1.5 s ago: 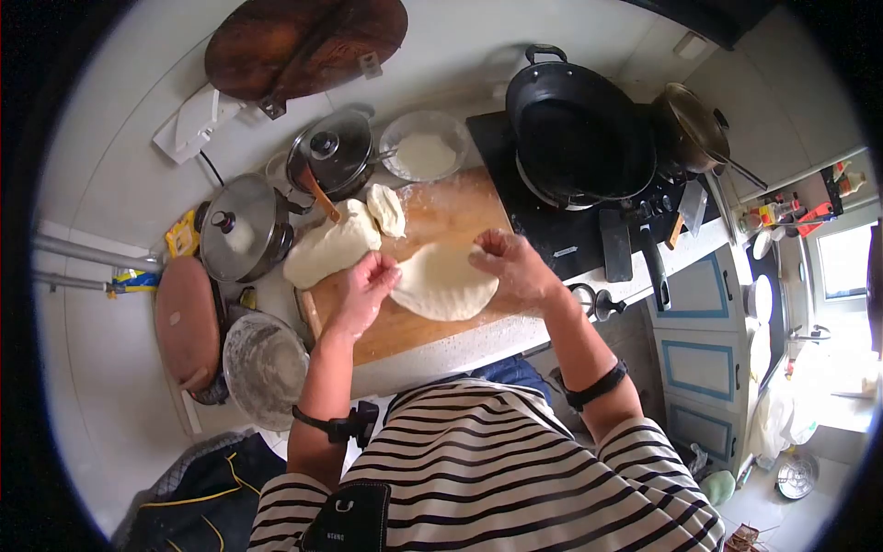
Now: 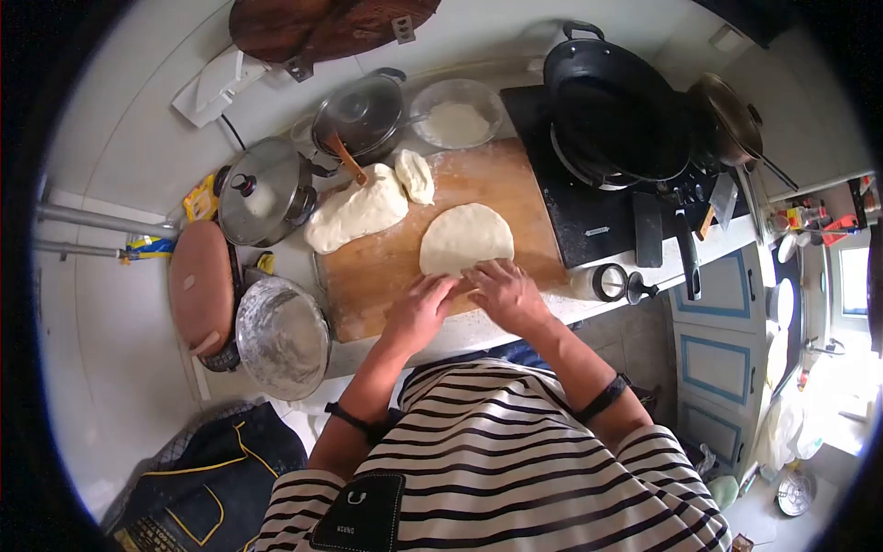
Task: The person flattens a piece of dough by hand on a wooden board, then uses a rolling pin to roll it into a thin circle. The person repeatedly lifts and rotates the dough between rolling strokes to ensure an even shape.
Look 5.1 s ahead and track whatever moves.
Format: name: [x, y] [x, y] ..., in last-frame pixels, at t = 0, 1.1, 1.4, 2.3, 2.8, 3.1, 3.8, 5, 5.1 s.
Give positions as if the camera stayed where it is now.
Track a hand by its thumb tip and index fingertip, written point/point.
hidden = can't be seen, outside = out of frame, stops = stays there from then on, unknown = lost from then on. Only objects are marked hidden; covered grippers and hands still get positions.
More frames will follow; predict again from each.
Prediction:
wooden rolling pin: [461, 286] [472, 257] [466, 236] [463, 225] [463, 227] [458, 215] [454, 255] [450, 269] [446, 265]
left hand: [447, 299]/[454, 280] [391, 276]/[371, 251] stops
right hand: [475, 298]/[468, 272] [454, 299]/[467, 252] [441, 258]/[459, 214] [440, 234]/[458, 190] [447, 238]/[458, 193] [442, 224]/[461, 182] [446, 294]/[448, 241] [451, 280]/[434, 265] [449, 275]/[432, 261]

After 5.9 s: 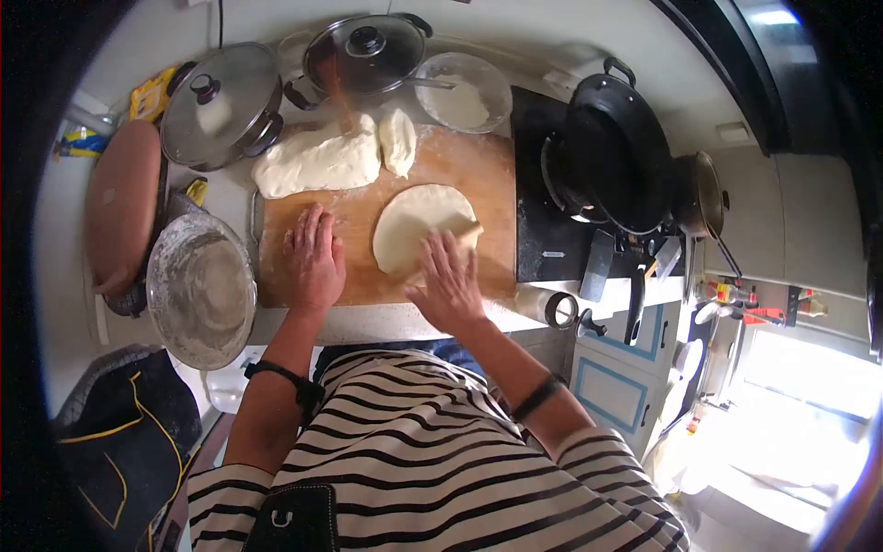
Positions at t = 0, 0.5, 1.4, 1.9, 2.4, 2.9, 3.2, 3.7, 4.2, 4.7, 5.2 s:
wooden rolling pin: [439, 257] [438, 258] [430, 247] [450, 229] [445, 226] [484, 203] [481, 204] [425, 216] [419, 217] [418, 213] [413, 201]
right hand: [405, 292]/[426, 242] [406, 293]/[425, 247] [415, 263]/[432, 233] [425, 234]/[463, 199] [420, 230]/[454, 197] [468, 195]/[492, 177] [464, 206]/[471, 189] [374, 221]/[402, 171] [370, 209]/[402, 163] [387, 233]/[411, 184] [380, 213]/[412, 167]

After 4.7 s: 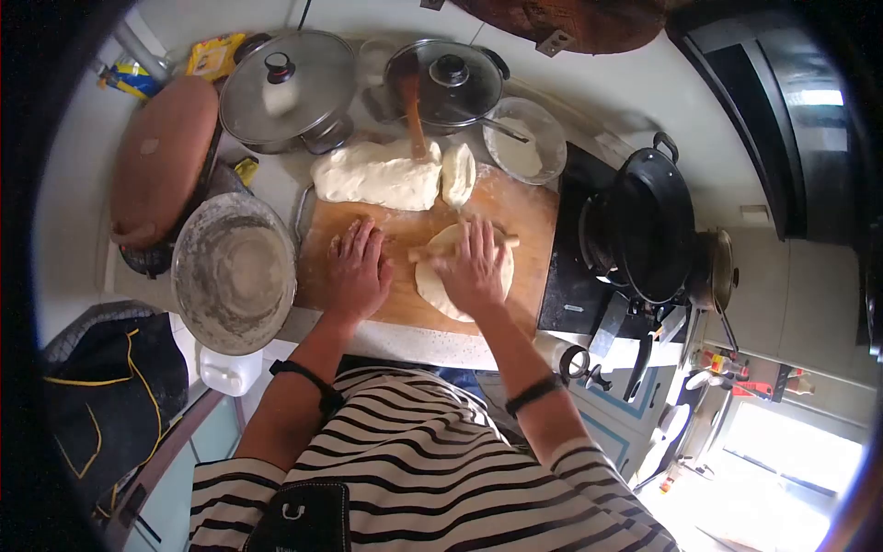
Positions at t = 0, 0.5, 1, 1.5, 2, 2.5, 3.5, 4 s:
wooden rolling pin: [465, 248] [463, 236] [464, 246] [468, 272] [465, 237] [466, 233] [471, 230] [470, 257]
right hand: [433, 261]/[464, 219] [430, 241]/[468, 204] [436, 257]/[470, 218] [457, 297]/[472, 266] [455, 260]/[467, 228] [443, 254]/[474, 218] [449, 248]/[481, 212] [453, 289]/[485, 251]

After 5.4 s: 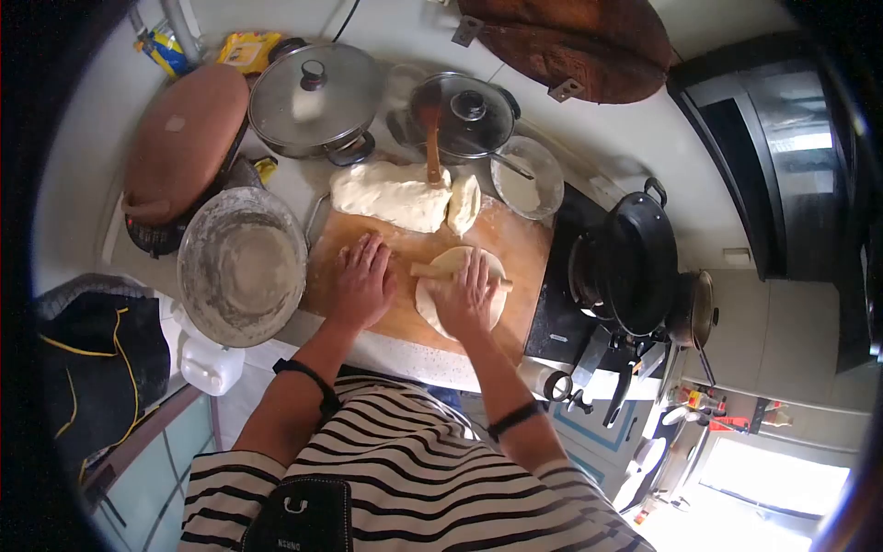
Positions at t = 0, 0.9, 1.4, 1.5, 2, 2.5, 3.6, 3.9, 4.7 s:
wooden rolling pin: [462, 277] [459, 278] [451, 295] [451, 298] [448, 303] [446, 311] [451, 319] [450, 335] [460, 336]
right hand: [429, 287]/[466, 254] [428, 288]/[461, 258] [421, 328]/[445, 289] [419, 332]/[443, 293] [416, 343]/[440, 301] [405, 356]/[428, 311] [420, 344]/[443, 302] [420, 370]/[443, 330] [455, 344]/[461, 328]

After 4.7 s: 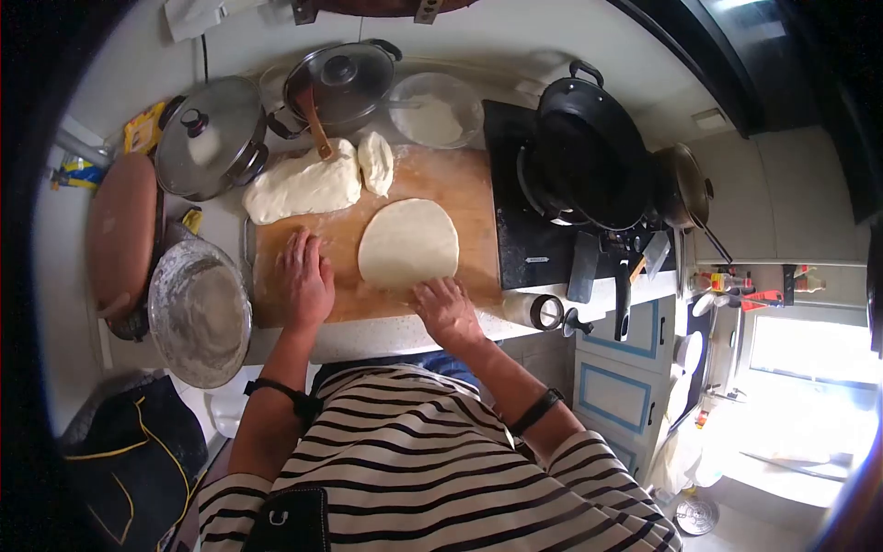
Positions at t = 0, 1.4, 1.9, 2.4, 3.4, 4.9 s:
wooden rolling pin: [417, 295] [458, 234] [471, 229] [447, 228] [459, 203] [446, 229]
right hand: [415, 305]/[415, 287] [444, 225]/[468, 200] [462, 223]/[468, 215] [420, 200]/[450, 172] [438, 189]/[451, 172] [424, 240]/[436, 216]

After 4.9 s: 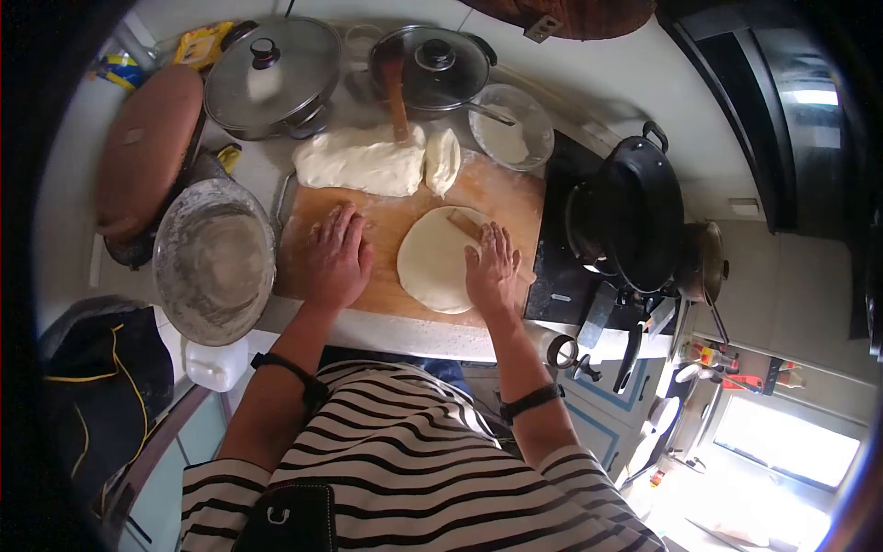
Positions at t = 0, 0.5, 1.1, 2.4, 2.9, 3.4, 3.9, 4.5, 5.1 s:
wooden rolling pin: [493, 247] [462, 238] [447, 248] [451, 288] [455, 309] [495, 306] [455, 294] [478, 263] [492, 248]
right hand: [468, 252]/[487, 232] [428, 232]/[442, 208] [405, 268]/[426, 228] [426, 294]/[438, 255] [435, 332]/[455, 295] [489, 316]/[498, 299] [423, 302]/[449, 269] [470, 248]/[508, 225] [498, 230]/[530, 215]

